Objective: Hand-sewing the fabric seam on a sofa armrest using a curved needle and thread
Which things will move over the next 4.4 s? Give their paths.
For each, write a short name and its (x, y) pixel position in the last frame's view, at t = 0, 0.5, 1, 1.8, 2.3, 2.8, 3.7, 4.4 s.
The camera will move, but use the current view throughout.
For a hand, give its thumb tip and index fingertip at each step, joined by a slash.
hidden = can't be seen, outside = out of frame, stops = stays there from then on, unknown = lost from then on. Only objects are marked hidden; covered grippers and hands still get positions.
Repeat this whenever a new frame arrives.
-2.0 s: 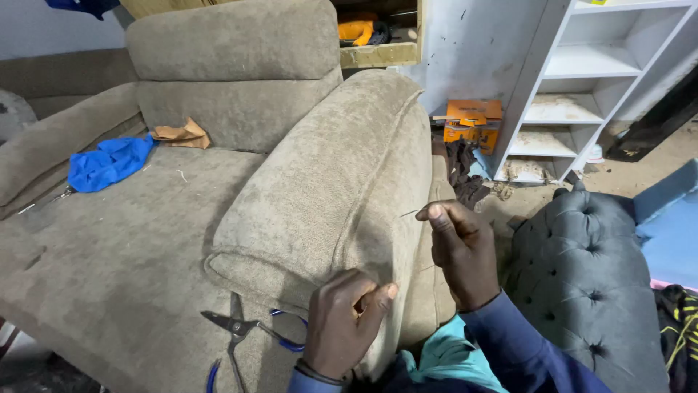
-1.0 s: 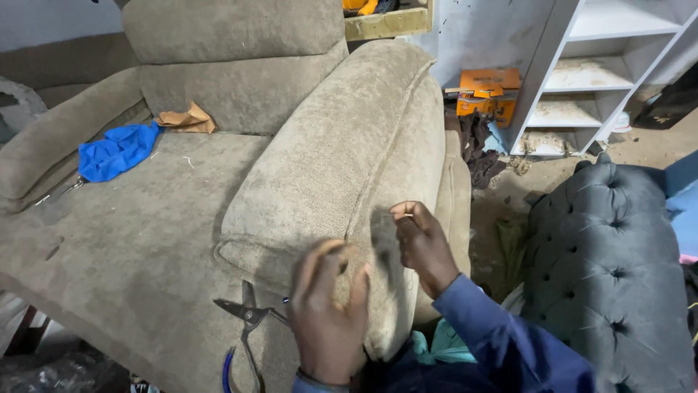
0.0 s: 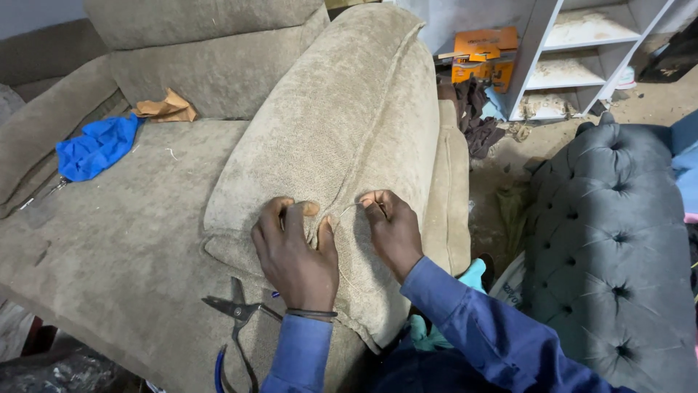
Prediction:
left hand: (326, 224)/(314, 212) (324, 224)/(313, 212) (322, 224)/(314, 212) (323, 225)/(312, 214) (328, 228)/(311, 215) (277, 150)/(250, 126) (378, 24)/(368, 16) (385, 19)/(387, 8)
right hand: (368, 198)/(361, 202) (363, 198)/(357, 201) (352, 202)/(348, 208) (344, 211)/(343, 214) (349, 206)/(358, 207) (370, 128)/(387, 115) (375, 75)/(373, 82) (404, 33)/(410, 63)

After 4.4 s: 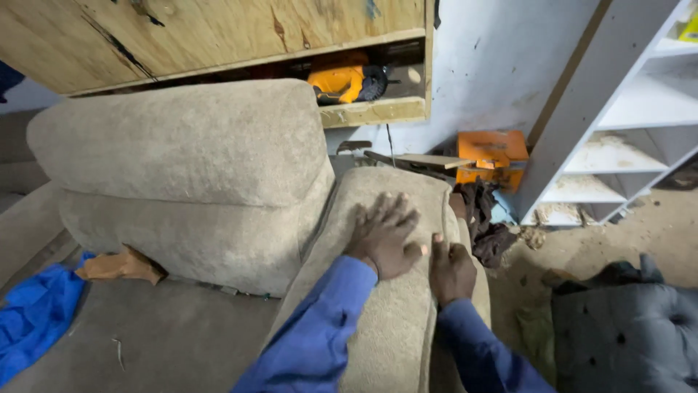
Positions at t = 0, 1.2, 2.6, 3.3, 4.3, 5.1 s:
left hand: (420, 243)/(417, 210) (434, 266)/(438, 242) (372, 279)/(365, 245) outside (336, 326)/(325, 281) (346, 220)/(343, 207)
right hand: (438, 233)/(442, 255) (446, 233)/(458, 231) (423, 273)/(442, 249) (350, 284)/(331, 246) (413, 265)/(431, 272) (433, 268)/(434, 272)

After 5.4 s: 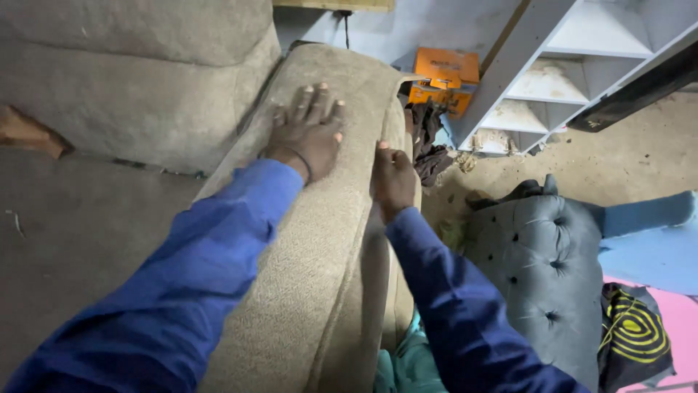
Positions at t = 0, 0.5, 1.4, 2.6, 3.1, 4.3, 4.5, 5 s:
left hand: (338, 131)/(339, 103) (359, 172)/(364, 135) (317, 121)/(313, 86) (349, 242)/(259, 160) outside/(191, 305) outside outside outside
right hand: (380, 141)/(381, 157) (346, 113)/(345, 91) (320, 67)/(338, 13) (265, 177)/(235, 155) (191, 371)/(131, 335) outside outside outside

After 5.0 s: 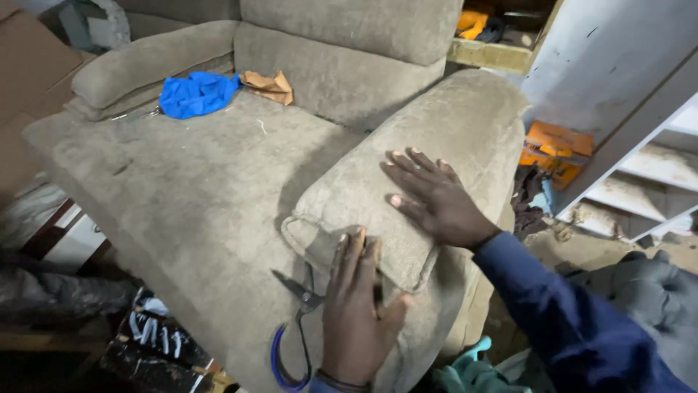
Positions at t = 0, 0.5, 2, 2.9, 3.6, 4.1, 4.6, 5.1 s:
curved needle with thread: hidden (448, 248) (463, 248) hidden (557, 281) (453, 264) (440, 243) (428, 252)
left hand: (410, 293)/(375, 238) (428, 269)/(417, 262) (427, 279)/(431, 276) (440, 309)/(436, 327) (504, 348)/(466, 361) (467, 342)/(444, 364) stops
right hand: (393, 202)/(382, 165) (460, 259)/(459, 247) (478, 269)/(477, 271) (455, 339)/(434, 297) (586, 290)/(569, 289) (464, 260)/(458, 264) (449, 242)/(447, 245) (438, 248)/(433, 256)

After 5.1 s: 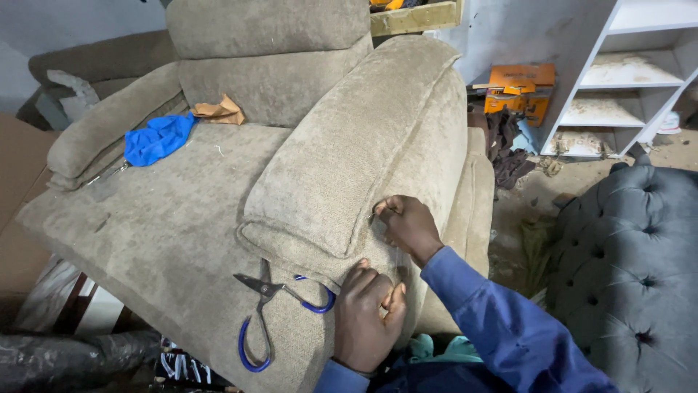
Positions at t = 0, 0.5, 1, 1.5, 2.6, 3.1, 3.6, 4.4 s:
curved needle with thread: (373, 216) (374, 216) (371, 215) (377, 211) hidden (425, 171) (452, 167) (428, 214)
left hand: (398, 284)/(384, 306) (400, 285)/(386, 308) (407, 292)/(409, 275) (357, 256)/(363, 236) (342, 237)/(341, 247) (409, 263)/(386, 275) (391, 267)/(376, 289) (363, 256)/(336, 234)
right hand: (381, 210)/(378, 218) (385, 212)/(388, 212) (373, 216)/(379, 216) (382, 209)/(396, 216) (352, 267)/(348, 265) (453, 170)/(451, 173) (477, 167)/(477, 171) (453, 214)/(444, 211)

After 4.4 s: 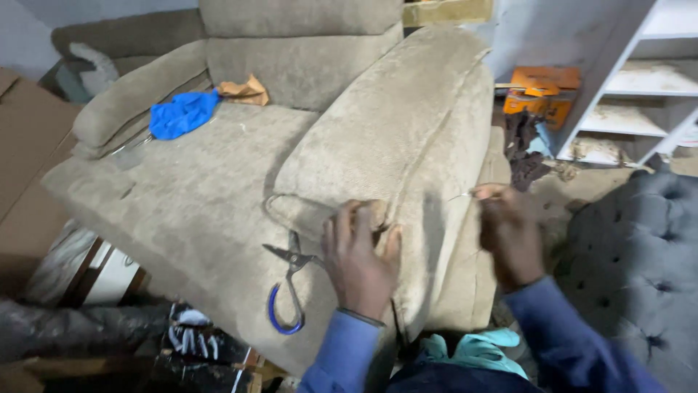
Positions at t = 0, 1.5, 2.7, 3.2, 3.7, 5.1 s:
curved needle with thread: (460, 196) (403, 199) (396, 199) (393, 203) (392, 204) (406, 204)
left hand: (395, 232)/(372, 207) (382, 211)/(375, 202) (383, 213)/(375, 203) (385, 214)/(377, 204) (368, 234)/(385, 218) (380, 241)/(382, 240)
right hand: (485, 197)/(476, 194) (418, 200)/(412, 202) (407, 196)/(404, 201) (408, 202)/(406, 207) (395, 198)/(406, 206) (431, 219)/(428, 221)

